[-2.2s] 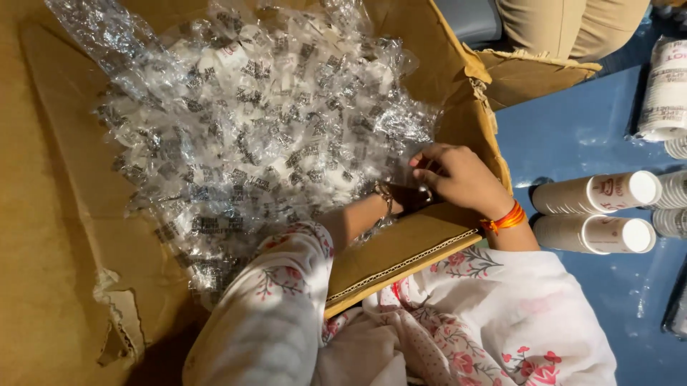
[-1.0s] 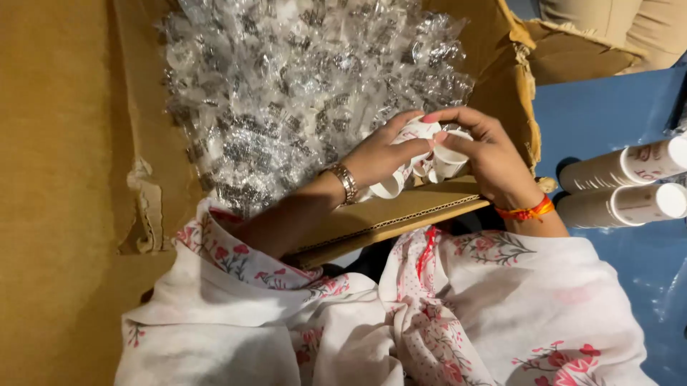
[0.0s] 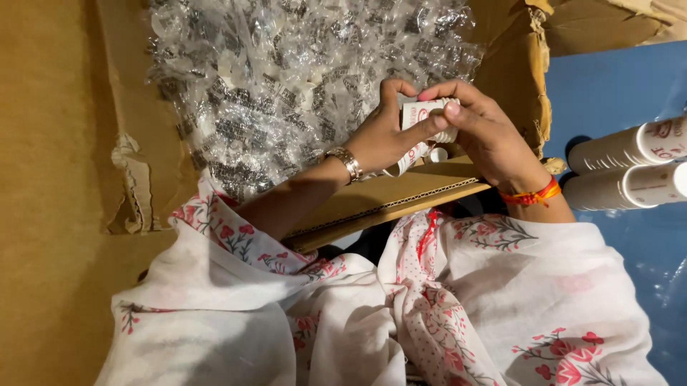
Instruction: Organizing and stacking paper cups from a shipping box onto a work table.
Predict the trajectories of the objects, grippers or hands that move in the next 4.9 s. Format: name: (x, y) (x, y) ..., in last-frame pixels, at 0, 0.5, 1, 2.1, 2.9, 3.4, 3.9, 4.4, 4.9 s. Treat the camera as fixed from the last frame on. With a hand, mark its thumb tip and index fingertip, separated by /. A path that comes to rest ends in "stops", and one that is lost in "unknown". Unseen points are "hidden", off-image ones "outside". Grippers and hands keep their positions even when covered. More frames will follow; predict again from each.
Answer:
stack of white paper cups: (432, 118) (427, 139) (488, 96) (486, 102) (445, 117) (461, 110) (474, 103) (472, 108) (466, 113)
left hand: (442, 124)/(409, 91) (394, 85)/(409, 80) (431, 88)/(443, 95) (430, 84)/(438, 93) (429, 132)/(424, 95) (389, 174)/(411, 146) (342, 59)/(359, 19) (360, 144)/(376, 116) (374, 139)/(361, 129)
right hand: (449, 106)/(427, 99) (413, 158)/(414, 124) (471, 98)/(496, 79) (470, 103)/(496, 83) (430, 123)/(448, 101) (443, 107)/(464, 91) (459, 100)/(486, 82) (459, 103)/(485, 88) (454, 110)/(475, 93)

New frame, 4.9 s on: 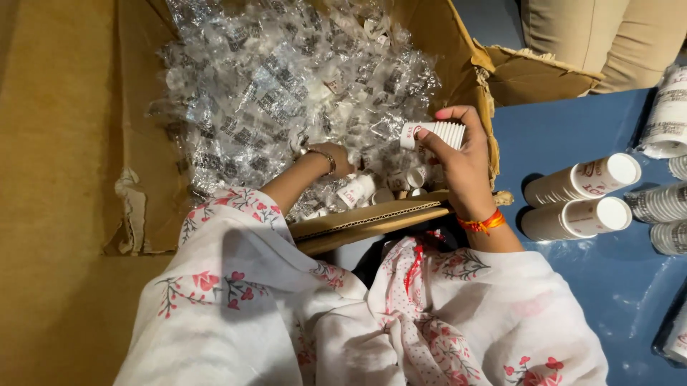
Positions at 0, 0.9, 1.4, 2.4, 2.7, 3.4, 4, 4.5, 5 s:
stack of white paper cups: (433, 135) (438, 136) (443, 119) (463, 119) (437, 132) (433, 140) (436, 139) (456, 125) (424, 151)
white paper cup with red print: hidden (367, 132) (378, 121) (407, 148) (388, 138) hidden hidden hidden hidden
left hand: (355, 166)/(342, 157) (368, 142)/(365, 118) (368, 101)/(377, 99) (405, 132)/(395, 100) (393, 123)/(376, 86) (356, 131)/(353, 131) (369, 129)/(368, 121) (412, 160)/(405, 115) (416, 144)/(411, 136)
right hand: (422, 133)/(439, 118) (427, 135)/(442, 118) (437, 122)/(455, 97) (457, 122)/(484, 96) (429, 140)/(457, 99) (422, 141)/(439, 125) (426, 140)/(442, 124) (448, 127)/(467, 111) (406, 164)/(422, 131)

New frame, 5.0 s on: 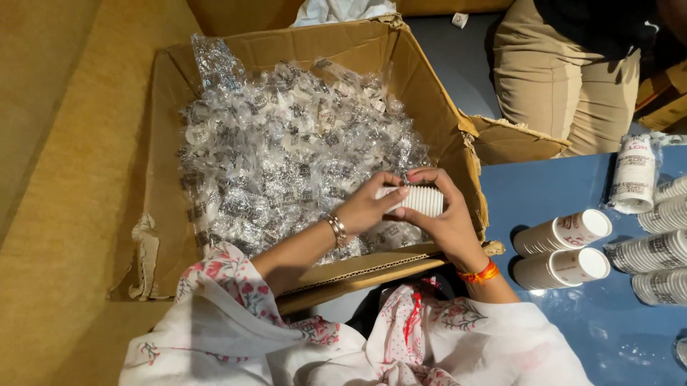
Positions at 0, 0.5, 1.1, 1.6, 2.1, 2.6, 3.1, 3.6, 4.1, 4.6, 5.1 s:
stack of white paper cups: (413, 200) (397, 214) (388, 236) (411, 200) (432, 183) (383, 185) (424, 229) (569, 318) (562, 284) stops
white paper cup with red print: hidden hidden hidden hidden (367, 184) (356, 161) hidden hidden hidden hidden hidden
left hand: (406, 194)/(401, 187) (338, 185)/(328, 177) (356, 189)/(360, 185) (376, 188)/(387, 166) (382, 208)/(386, 172) (357, 159)/(359, 150) (436, 260)/(447, 202) (559, 348)/(535, 310) (391, 197)/(381, 183) (403, 223)/(413, 206) (394, 185)/(397, 178)
right hand: (399, 212)/(411, 184) (391, 227)/(396, 204) (385, 245)/(389, 221) (404, 208)/(416, 189) (427, 189)/(446, 174) (383, 213)/(398, 185) (429, 258)/(442, 213) (547, 339)/(567, 321) (454, 276)/(461, 268) (413, 225)/(420, 223) (420, 223)/(428, 224)

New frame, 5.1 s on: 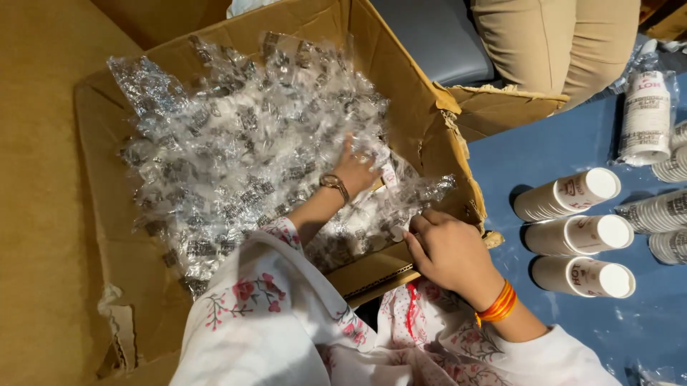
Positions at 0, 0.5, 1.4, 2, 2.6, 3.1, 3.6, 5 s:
white paper cup with red print: hidden hidden (610, 272) (617, 292) (610, 286) (610, 286) (610, 286) hidden
left hand: (378, 175)/(381, 166) (381, 168)/(381, 163) (613, 285)/(606, 219) (598, 313)/(586, 257) (380, 155)/(385, 152) (395, 158)/(393, 156) (401, 156)/(390, 144) (403, 206)/(411, 194)
right hand: (408, 235)/(418, 232) (401, 234)/(411, 228) (683, 295)/outside (624, 335)/(639, 297) (422, 251)/(418, 239) (417, 254)/(417, 243) (417, 257)/(421, 247) (590, 226)/(655, 197)

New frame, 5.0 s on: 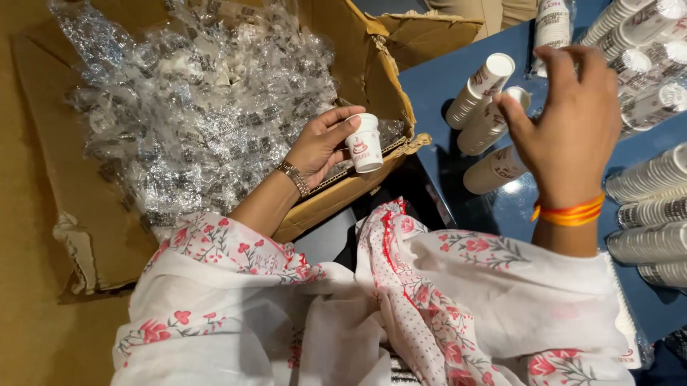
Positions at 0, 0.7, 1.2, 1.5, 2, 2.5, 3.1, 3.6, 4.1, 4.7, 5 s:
stack of white paper cups: (496, 169) (496, 169) (496, 169) (496, 169) (496, 169) (496, 169) (496, 169) (505, 162) (514, 155) (515, 161) (505, 160)
clear printed plastic sleeve: hidden hidden hidden hidden hidden hidden (351, 65) (450, 157) (483, 170) (523, 168) (565, 118)
white paper cup with red print: (364, 143) (372, 129) (379, 143) (374, 131) (371, 123) hidden hidden hidden hidden hidden hidden
white paper cup with red print: hidden (532, 141) (392, 142) (419, 114) (507, 41) hidden hidden hidden hidden hidden hidden
left hand: (355, 120)/(363, 114) (358, 121)/(372, 109) (370, 140)/(382, 127) (364, 131)/(374, 121) (357, 121)/(367, 114) (292, 107)/(289, 91) (328, 118)/(326, 87) (410, 166)/(429, 127) (526, 147)/(527, 134) (508, 143)/(507, 131) (489, 139)/(478, 157)
right hand: (500, 97)/(540, 56) (522, 157)/(531, 125) (378, 166)/(385, 125) (417, 125)/(422, 98) (503, 53)/(526, 30) (408, 148)/(394, 131) (421, 117)/(426, 84) (529, 112)/(524, 114) (577, 129)/(571, 146) (552, 138)/(543, 141) (519, 153)/(512, 163)

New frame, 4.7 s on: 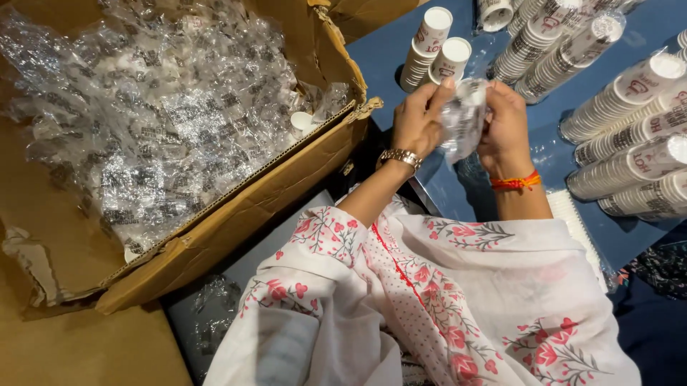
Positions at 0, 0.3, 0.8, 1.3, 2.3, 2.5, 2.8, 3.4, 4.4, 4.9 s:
stack of white paper cups: (456, 113) (449, 115) (425, 124) (503, 180) (455, 169) (445, 148) (486, 142) (490, 120) (492, 94) (492, 94)
clear printed plastic sleeve: (464, 118) (497, 68) (428, 120) (504, 184) (453, 177) (445, 153) (487, 147) (491, 122) (494, 93) (494, 93)
left hand: (446, 95)/(445, 86) (430, 97)/(424, 116) (413, 115)/(420, 113) (464, 98)/(464, 117) (453, 109)/(448, 119) (432, 101)/(437, 115) (448, 108)/(452, 122) (426, 142)/(431, 135) (262, 93)/(266, 93) (285, 33)/(277, 25)
right hand: (484, 84)/(476, 88) (463, 108)/(458, 119) (467, 94)/(469, 112) (471, 88)/(464, 105) (471, 110)/(471, 94) (454, 143)/(448, 107) (469, 133)/(473, 95) (460, 138)/(475, 116) (274, 80)/(274, 51) (352, 49)/(380, 4)

